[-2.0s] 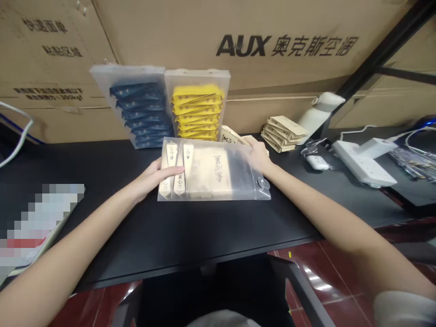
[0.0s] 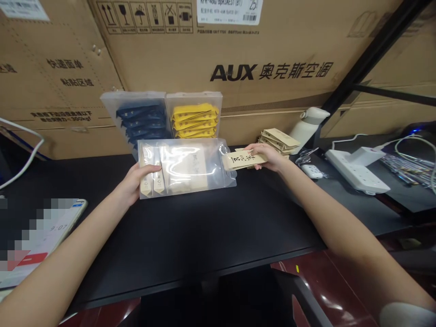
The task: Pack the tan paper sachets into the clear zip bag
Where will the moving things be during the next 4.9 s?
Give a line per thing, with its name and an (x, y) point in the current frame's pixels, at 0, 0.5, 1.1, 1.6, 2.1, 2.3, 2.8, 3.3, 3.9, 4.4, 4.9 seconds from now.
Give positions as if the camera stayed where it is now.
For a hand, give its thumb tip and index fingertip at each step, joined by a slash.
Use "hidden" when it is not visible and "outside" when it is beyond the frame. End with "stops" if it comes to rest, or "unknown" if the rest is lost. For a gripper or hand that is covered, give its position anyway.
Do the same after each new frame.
clear plastic zip bag: (186, 167) (190, 169) (191, 169) (190, 170) (191, 170) (194, 172) (200, 176) (203, 180) (207, 186) (210, 190) (215, 196)
tan paper sachet: (244, 159) (235, 156) (245, 149) (236, 152) (220, 164) (217, 171) (220, 179) (218, 183) (235, 189) (232, 193) (230, 197)
left hand: (164, 169)/(162, 159) (166, 170)/(164, 161) (168, 172)/(163, 160) (167, 171)/(162, 160) (170, 171)/(165, 162) (170, 172)/(166, 163) (176, 176)/(169, 163) (175, 175)/(172, 167) (179, 178)/(177, 170) (183, 181)/(179, 169) (188, 185)/(185, 171)
right hand: (251, 156)/(243, 153) (238, 158)/(234, 150) (251, 142)/(254, 146) (243, 145)/(244, 147) (226, 159)/(223, 157) (225, 163)/(221, 159) (226, 168)/(219, 166) (225, 184)/(211, 174) (220, 177)/(218, 181) (216, 180)/(209, 177) (223, 193)/(212, 183)

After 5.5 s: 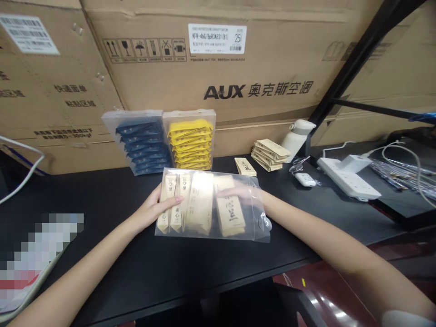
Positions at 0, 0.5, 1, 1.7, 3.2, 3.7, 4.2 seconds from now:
clear plastic zip bag: (212, 204) (211, 206) (213, 207) (212, 207) (219, 210) stops
tan paper sachet: (230, 206) (224, 208) (226, 209) (223, 209) (223, 210) (217, 211) (211, 211)
left hand: (184, 195)/(182, 184) (184, 195)/(182, 185) (184, 194)/(184, 188) (183, 194)/(184, 188) (188, 197)/(190, 186) (186, 196)/(188, 190) (187, 196)/(188, 192)
right hand: (215, 197)/(210, 195) (212, 196)/(203, 181) (214, 197)/(211, 195) (210, 196)/(202, 184) (209, 193)/(206, 200) unknown

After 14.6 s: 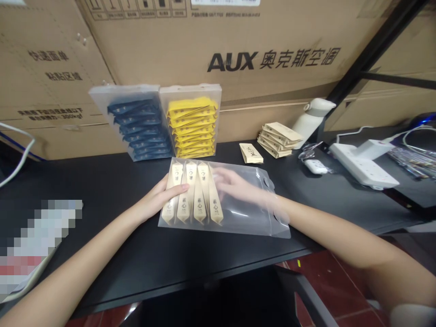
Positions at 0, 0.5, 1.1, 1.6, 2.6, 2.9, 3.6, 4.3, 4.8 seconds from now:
clear plastic zip bag: (222, 197) (222, 197) (222, 196) (222, 197) (222, 197) (221, 197) (204, 177) (190, 168) (190, 167)
tan paper sachet: (215, 196) (214, 197) (214, 196) (215, 197) (215, 200) (215, 201) (199, 181) (189, 169) (189, 167)
tan paper sachet: (251, 153) (251, 153) (251, 153) (251, 153) (251, 153) (251, 153) (251, 153) (246, 146) (245, 144)
left hand: (191, 182)/(193, 169) (191, 182)/(193, 170) (190, 182)/(193, 171) (190, 182)/(193, 171) (190, 183)/(191, 170) (190, 182)/(191, 170) (173, 171)/(173, 162) (165, 164)/(161, 156) (164, 164)/(161, 155)
right hand: (209, 183)/(203, 174) (210, 184)/(203, 177) (210, 183)/(202, 175) (209, 182)/(201, 178) (208, 182)/(218, 200) (208, 184)/(220, 195) (220, 166)/(220, 171) (244, 147)/(246, 139) (256, 127)/(261, 140)

